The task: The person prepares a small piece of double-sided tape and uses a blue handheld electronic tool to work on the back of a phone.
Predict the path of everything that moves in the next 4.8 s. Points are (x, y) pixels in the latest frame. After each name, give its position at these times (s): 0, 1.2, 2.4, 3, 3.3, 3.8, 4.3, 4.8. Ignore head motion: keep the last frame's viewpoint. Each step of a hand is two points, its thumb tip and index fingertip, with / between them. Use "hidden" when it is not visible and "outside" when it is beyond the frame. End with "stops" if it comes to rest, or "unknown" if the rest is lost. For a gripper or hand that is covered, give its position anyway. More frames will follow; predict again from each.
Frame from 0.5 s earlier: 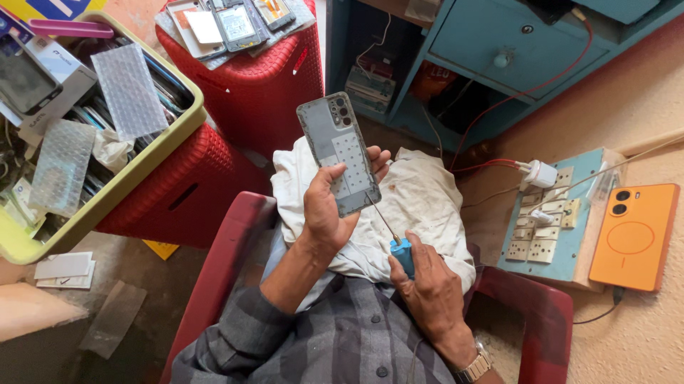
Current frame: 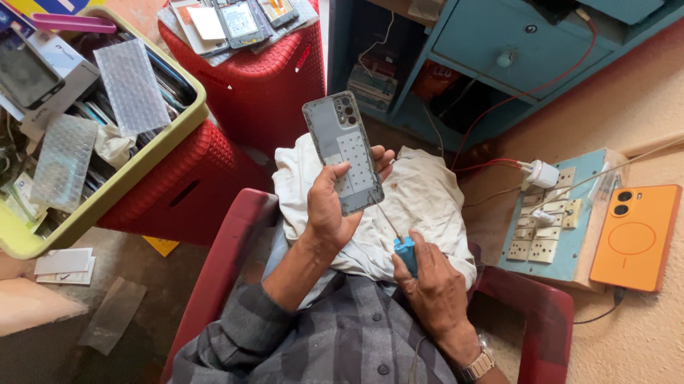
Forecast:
gray phone with exposed back: (343, 153) (342, 153) (333, 153) (329, 151) (329, 151) (325, 150) stops
blue handheld tool with metal rod: (405, 253) (405, 254) (401, 259) (397, 257) (397, 253) (398, 253) (390, 250) (393, 248)
left hand: (344, 165)/(376, 147) (343, 165)/(373, 148) (336, 167)/(363, 146) (334, 166)/(359, 141) (334, 166)/(358, 140) (332, 166)/(354, 140) (330, 166)/(353, 139) (327, 166)/(348, 137)
right hand: (394, 258)/(413, 229) (395, 261)/(413, 230) (390, 266)/(407, 234) (386, 263)/(405, 232) (385, 261)/(405, 231) (385, 261)/(404, 230) (379, 257)/(399, 226) (382, 253)/(403, 223)

